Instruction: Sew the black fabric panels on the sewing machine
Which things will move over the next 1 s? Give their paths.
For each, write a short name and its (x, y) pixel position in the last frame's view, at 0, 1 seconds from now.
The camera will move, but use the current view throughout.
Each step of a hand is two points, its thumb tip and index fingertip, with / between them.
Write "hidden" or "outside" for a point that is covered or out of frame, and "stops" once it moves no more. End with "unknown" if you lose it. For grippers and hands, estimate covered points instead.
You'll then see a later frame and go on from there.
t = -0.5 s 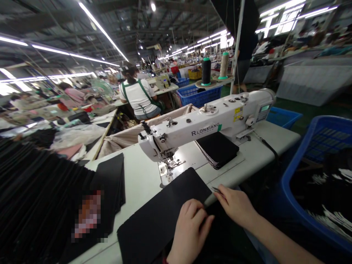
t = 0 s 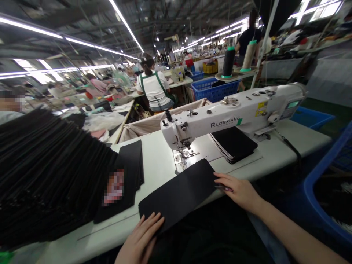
black fabric panel with beige backing: (177, 194) (195, 219)
small metal thread snips: (221, 186) (235, 166)
left hand: (156, 237)/(163, 220) (130, 224)/(134, 214)
right hand: (224, 188)/(215, 182) (228, 172)/(226, 171)

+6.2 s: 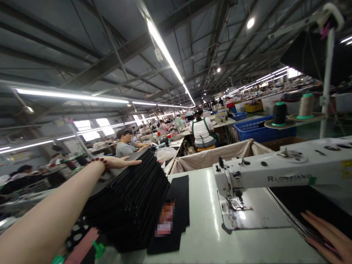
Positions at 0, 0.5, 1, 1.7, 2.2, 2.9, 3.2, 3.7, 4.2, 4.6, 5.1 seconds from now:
black fabric panel with beige backing: hidden hidden (239, 250) (230, 249) (230, 244) (230, 244) (229, 242) (227, 236) (226, 229) (223, 219) (218, 200)

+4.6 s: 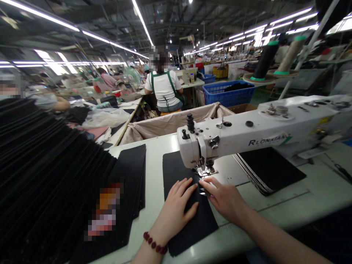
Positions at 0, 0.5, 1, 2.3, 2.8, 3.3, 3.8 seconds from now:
black fabric panel with beige backing: (187, 194) (181, 174) (175, 163) (173, 156) (173, 158) (171, 212) (183, 242)
small metal thread snips: (204, 192) (204, 192) (205, 194) (207, 193) (207, 192) (210, 188) (238, 241)
left hand: (195, 204)/(198, 187) (193, 201)/(198, 186) (194, 199)/(197, 184) (195, 196)/(193, 175) (194, 195)/(191, 175) (195, 208)/(182, 188) outside/(206, 255)
right hand: (211, 194)/(200, 182) (212, 195)/(200, 182) (212, 195)/(201, 183) (213, 195)/(202, 184) (212, 195)/(201, 184) (214, 191)/(205, 182) (252, 249)/(229, 226)

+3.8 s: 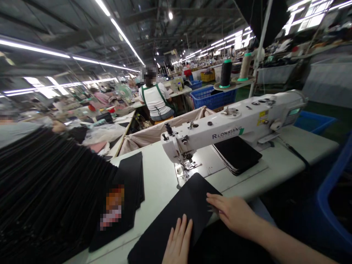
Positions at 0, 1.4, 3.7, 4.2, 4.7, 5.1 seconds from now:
black fabric panel with beige backing: (175, 219) (177, 214) (18, 135) stops
black fabric panel with beige backing: (237, 152) (237, 152) (238, 153) (197, 198) (172, 211) (182, 203)
small metal thread snips: (212, 209) (232, 202) hidden hidden (189, 181) (190, 180)
left hand: (176, 251)/(191, 223) (223, 207)/(226, 210) unknown
right hand: (221, 212)/(206, 201) (235, 203)/(239, 209) (252, 175)/(240, 168) (199, 235)/(193, 237) (194, 183)/(184, 175) (197, 182)/(187, 173)

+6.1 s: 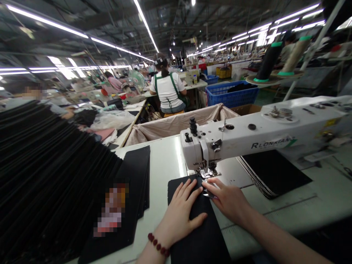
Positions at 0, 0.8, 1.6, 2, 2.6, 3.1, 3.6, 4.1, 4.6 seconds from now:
black fabric panel with beige backing: (196, 220) (193, 212) (189, 192) (184, 176) (179, 162) (178, 159) (177, 159) (177, 159) (177, 204)
left hand: (204, 215)/(204, 189) (201, 212)/(202, 189) (200, 210)/(202, 189) (199, 209)/(201, 188) (199, 204)/(198, 183) (200, 203)/(196, 179) (200, 203)/(196, 179) (199, 202)/(194, 177) (197, 200)/(187, 185)

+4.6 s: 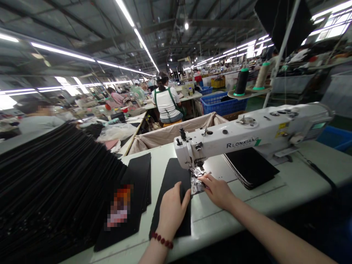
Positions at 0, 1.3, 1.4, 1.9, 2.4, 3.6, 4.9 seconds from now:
black fabric panel with beige backing: (173, 197) (188, 218) (189, 217) (189, 218) (194, 210) hidden outside
small metal thread snips: (203, 186) (253, 225) (249, 228) (251, 220) (248, 209) (248, 205) (232, 210)
left hand: (189, 192)/(182, 182) (237, 227)/(242, 226) (236, 229)/(241, 227) (238, 239)/(241, 239) (181, 240)/(187, 222) unknown
right hand: (207, 188)/(199, 179) (256, 231)/(256, 233) (252, 232)/(255, 235) (252, 224)/(256, 231) (248, 212)/(240, 208) (243, 212)/(233, 200) (226, 215)/(221, 205)

